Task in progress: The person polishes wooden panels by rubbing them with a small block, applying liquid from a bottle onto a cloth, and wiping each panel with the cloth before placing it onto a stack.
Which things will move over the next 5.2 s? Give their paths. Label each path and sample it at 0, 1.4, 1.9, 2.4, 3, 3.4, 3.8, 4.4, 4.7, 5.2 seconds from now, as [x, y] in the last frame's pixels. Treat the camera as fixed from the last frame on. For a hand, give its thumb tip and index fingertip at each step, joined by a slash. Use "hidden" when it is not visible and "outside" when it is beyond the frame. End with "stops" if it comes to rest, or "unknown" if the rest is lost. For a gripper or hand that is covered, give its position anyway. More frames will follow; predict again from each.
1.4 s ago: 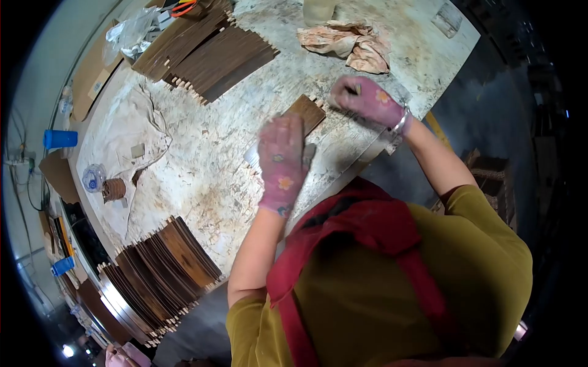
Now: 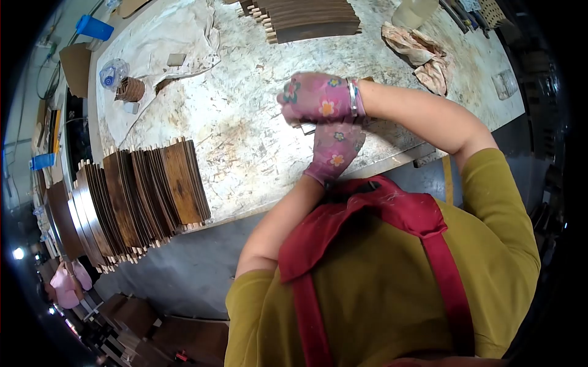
glossy brown wooden panel: [311, 128] [359, 96] [358, 95] [352, 96] [360, 96] [354, 96] [373, 89] [316, 105] [316, 105] [352, 94]
small grey sanding block: hidden [393, 80] [396, 112] [311, 122] [401, 96] [364, 111] [405, 92] [391, 65] [384, 53] [410, 70]
left hand: [361, 137]/[357, 117] [354, 110]/[354, 73] [354, 113]/[352, 81] [340, 95]/[341, 80] [354, 99]/[357, 78] [343, 95]/[344, 77] [371, 117]/[373, 91] [374, 131]/[371, 100] [337, 133]/[327, 92] [330, 123]/[331, 92]
right hand: [298, 116]/[296, 112] [396, 77]/[393, 74] [400, 113]/[399, 112] [319, 137]/[316, 126] [407, 96]/[406, 98] [367, 112]/[366, 109] [404, 88]/[405, 83] [298, 74]/[298, 71] [388, 47]/[384, 47] [414, 68]/[410, 66]

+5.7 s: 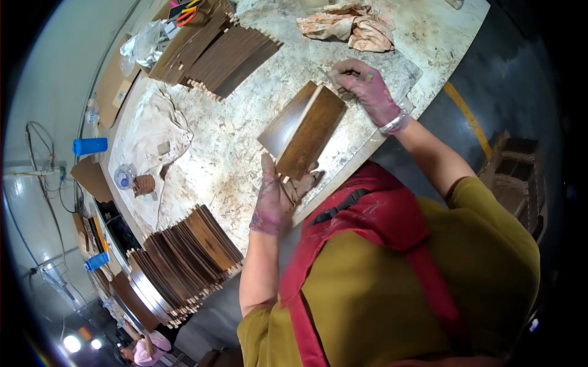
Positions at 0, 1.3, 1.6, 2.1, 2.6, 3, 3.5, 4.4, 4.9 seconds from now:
glossy brown wooden panel: [311, 133] [336, 127] [331, 135] [294, 124] [303, 113] [303, 111] [212, 197] [207, 236] [207, 236]
glossy brown wooden panel: [285, 119] [285, 119] [285, 119] [285, 119] [285, 119] [285, 119] [285, 119] [291, 108] [285, 111]
small grey sanding block: [334, 79] [317, 164] [352, 118] [348, 91] [313, 82] [344, 118] [344, 115] [330, 96] [336, 103]
left hand: [266, 158]/[296, 149] [316, 171]/[311, 141] [310, 172]/[309, 140] [268, 159]/[267, 150] [308, 135]/[287, 106] [305, 134]/[287, 105] [225, 203]/[201, 201] [305, 126]/[291, 102] [304, 127]/[291, 102]
right hand: [333, 76]/[330, 71] [325, 173]/[324, 164] [354, 124]/[351, 120] [349, 89]/[352, 89] [310, 81]/[318, 79] [344, 116]/[349, 114] [341, 110]/[341, 108] [329, 97]/[336, 95] [335, 99]/[342, 97]

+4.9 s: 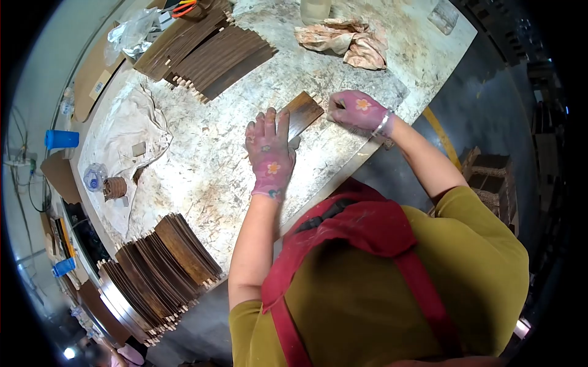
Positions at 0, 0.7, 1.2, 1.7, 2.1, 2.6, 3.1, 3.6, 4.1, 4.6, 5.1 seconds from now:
glossy brown wooden panel: [294, 117] [243, 130] [243, 130] [243, 130] [294, 121] [280, 101] [284, 111] [270, 122] [274, 125] [272, 121] [263, 139]
small grey sanding block: [330, 116] hidden hidden hidden [329, 80] [332, 81] [290, 90] [264, 168] [319, 82] [287, 90] [254, 101]
left hand: [295, 137]/[286, 110] [315, 153]/[305, 136] [316, 155]/[306, 138] [313, 152]/[303, 127] [267, 163]/[245, 138] [265, 119]/[249, 98] [276, 144]/[269, 110] [266, 133]/[261, 108] [269, 132]/[260, 110] [310, 145]/[299, 132] [277, 167]/[251, 144]
right hand: [330, 112]/[335, 110] [257, 159]/[253, 157] [236, 143]/[239, 138] [282, 101]/[282, 95] [330, 76]/[327, 76] [333, 76]/[329, 78] [290, 91]/[293, 90] [274, 172]/[268, 169] [319, 82]/[321, 77] [260, 172]/[254, 168] [252, 101]/[250, 96]

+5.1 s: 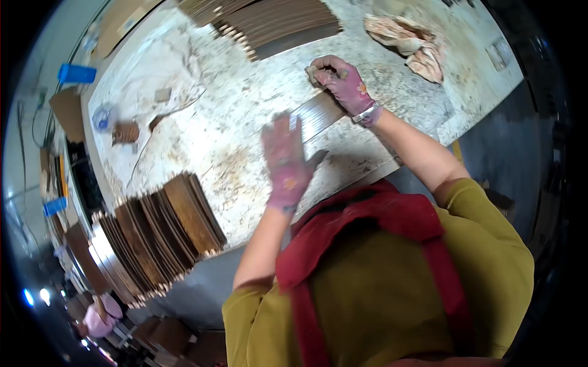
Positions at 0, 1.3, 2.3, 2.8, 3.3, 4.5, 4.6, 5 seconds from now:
glossy brown wooden panel: [312, 117] [322, 145] [294, 144] stops
small grey sanding block: [312, 75] [395, 118] [353, 102] [351, 98] stops
left hand: [318, 150]/[300, 119] [316, 178]/[306, 149] [118, 95]/[120, 94] [152, 99]/[149, 105] [140, 92]/[141, 94] [111, 126]/[110, 128] [107, 130]/[107, 132] [102, 138]/[105, 133]
right hand: [312, 74]/[309, 68] [402, 113]/[397, 113] [363, 90]/[355, 85] stops

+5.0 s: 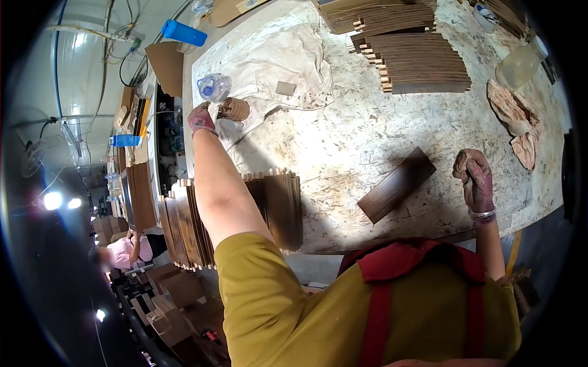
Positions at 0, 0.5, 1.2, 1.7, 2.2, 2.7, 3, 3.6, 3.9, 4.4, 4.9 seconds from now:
small grey sanding block: [460, 165] [460, 165] [459, 165] [459, 165] [463, 165] [460, 189] stops
thin applicator stick: [215, 104] [218, 103] [220, 103] [221, 104] [208, 73] [415, 144] [427, 153] [430, 155] [431, 157] [315, 98] [240, 110]
left hand: [205, 105]/[209, 100] [207, 98]/[210, 98] [219, 104]/[218, 103] [214, 103]/[211, 106] [203, 70]/[203, 66] [411, 133]/[407, 132] [425, 142]/[422, 142] [427, 146]/[425, 145] [430, 147]/[428, 146] [299, 94]/[299, 91] [249, 105]/[254, 111]
right hand: [472, 162]/[466, 154] [472, 162]/[466, 153] [472, 162]/[466, 153] [472, 161]/[466, 153] [474, 164]/[466, 157] [466, 186]/[460, 180] [466, 185]/[461, 180] [465, 183]/[460, 177] [467, 184]/[461, 180] [466, 183]/[461, 177] [469, 183]/[461, 175]

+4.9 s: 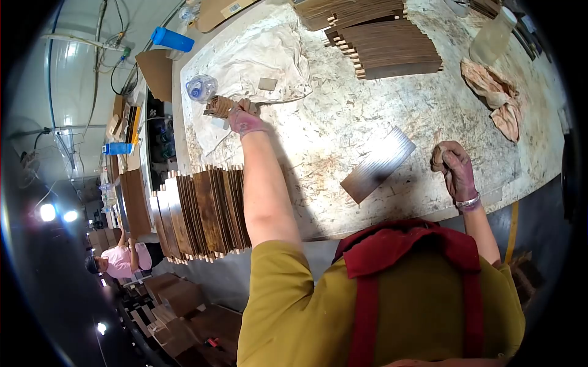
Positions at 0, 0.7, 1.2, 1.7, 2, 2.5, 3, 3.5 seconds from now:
small grey sanding block: [437, 159] [457, 151] hidden hidden hidden hidden hidden hidden
stained peach cloth: [493, 96] [493, 96] [505, 99] [524, 170] [511, 186] [506, 173] [476, 60] [382, 25]
left hand: [234, 101]/[239, 106] [224, 96]/[231, 101] [419, 100]/[417, 92] [511, 166]/[515, 153] [506, 152]/[518, 162] [476, 167]/[491, 141] [499, 78]/[488, 50] [338, 42]/[337, 15]
right hand: [449, 153]/[441, 147] [459, 152]/[454, 148] [510, 125]/[507, 121] [542, 211]/[540, 194] [530, 209]/[531, 194] [526, 226]/[524, 213] [466, 230]/[461, 219] [368, 220]/[368, 214]

